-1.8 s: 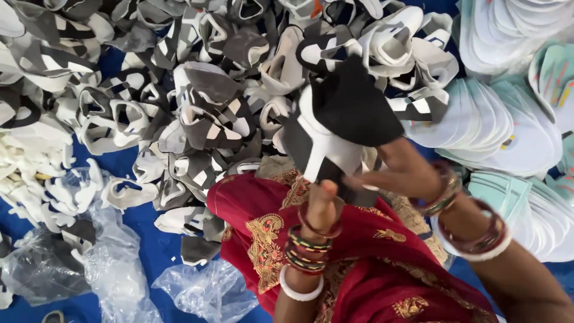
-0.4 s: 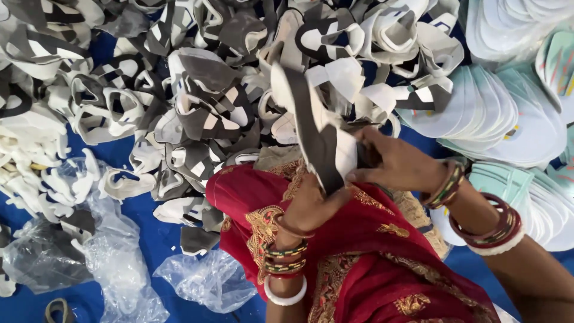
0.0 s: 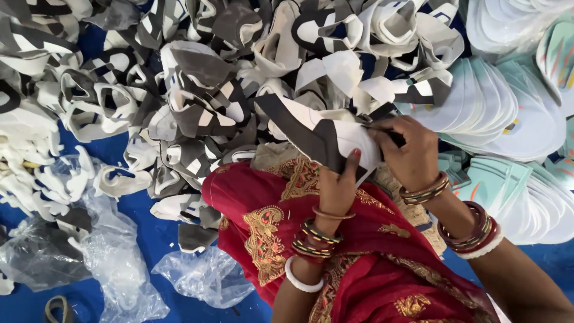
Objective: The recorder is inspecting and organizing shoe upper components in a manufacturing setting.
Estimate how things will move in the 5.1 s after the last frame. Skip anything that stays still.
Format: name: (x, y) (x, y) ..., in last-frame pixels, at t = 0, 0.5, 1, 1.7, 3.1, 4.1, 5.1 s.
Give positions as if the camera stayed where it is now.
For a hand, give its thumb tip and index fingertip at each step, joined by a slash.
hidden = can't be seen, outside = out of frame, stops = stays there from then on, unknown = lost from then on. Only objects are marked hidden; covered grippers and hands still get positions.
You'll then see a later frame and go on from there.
black and white shoe upper: (325, 136) (332, 113) (301, 195) hidden hidden hidden hidden
white and grey shoe upper with orange tab: (264, 109) (264, 109) (264, 109) (256, 100) (41, 298) (187, 228) (312, 118)
left hand: (356, 154)/(355, 145) (353, 133)/(348, 122) unknown
right hand: (371, 135)/(372, 126) (380, 110)/(378, 111) (308, 184)/(307, 170) (274, 111)/(278, 110) (206, 250)/(191, 224) (233, 139)/(253, 145) (348, 88)/(353, 99)

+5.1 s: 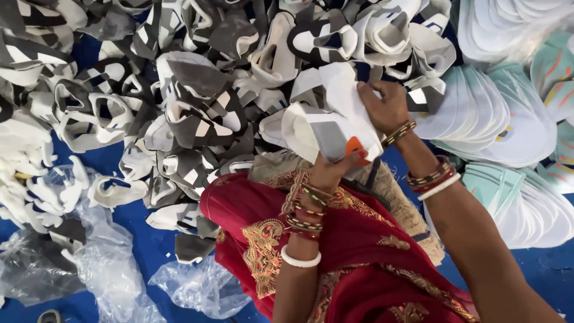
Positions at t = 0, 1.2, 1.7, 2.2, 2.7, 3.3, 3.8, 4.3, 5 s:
white and grey shoe upper with orange tab: (334, 126) (354, 161) (348, 155) (302, 158) (313, 154) (324, 137) (329, 119) (338, 242) hidden
left hand: (355, 154)/(354, 141) (351, 160)/(342, 143) (343, 166)/(335, 143) (328, 209)/(331, 189) (343, 194)/(343, 175) (357, 166)/(356, 155) (347, 153)/(346, 141) unknown
right hand: (359, 88)/(363, 99) (369, 145)/(367, 137) (373, 132)/(372, 132) (348, 205)/(346, 179) (352, 207)/(348, 162) (375, 144)/(381, 136) (380, 132)/(378, 134) (324, 235)/(319, 218) (281, 90)/(280, 84)

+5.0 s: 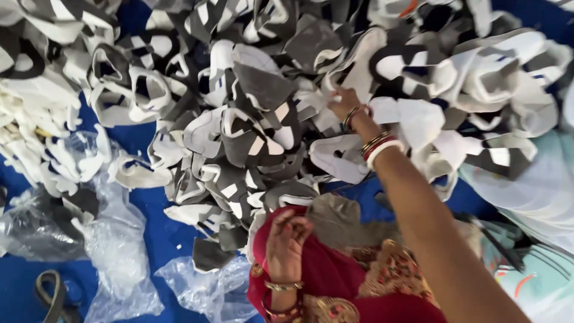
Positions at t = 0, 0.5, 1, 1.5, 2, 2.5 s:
white and grey shoe upper with orange tab: (321, 103) (335, 92) outside hidden outside outside
left hand: (288, 227)/(291, 212) (302, 234)/(306, 219) (294, 279)/(280, 235) outside/(300, 291) outside/(330, 301) (326, 277)/(340, 251)
right hand: (335, 103)/(334, 96) (342, 105)/(347, 98) (334, 264)/(330, 227) outside (370, 279)/(363, 265) (349, 217)/(370, 215)

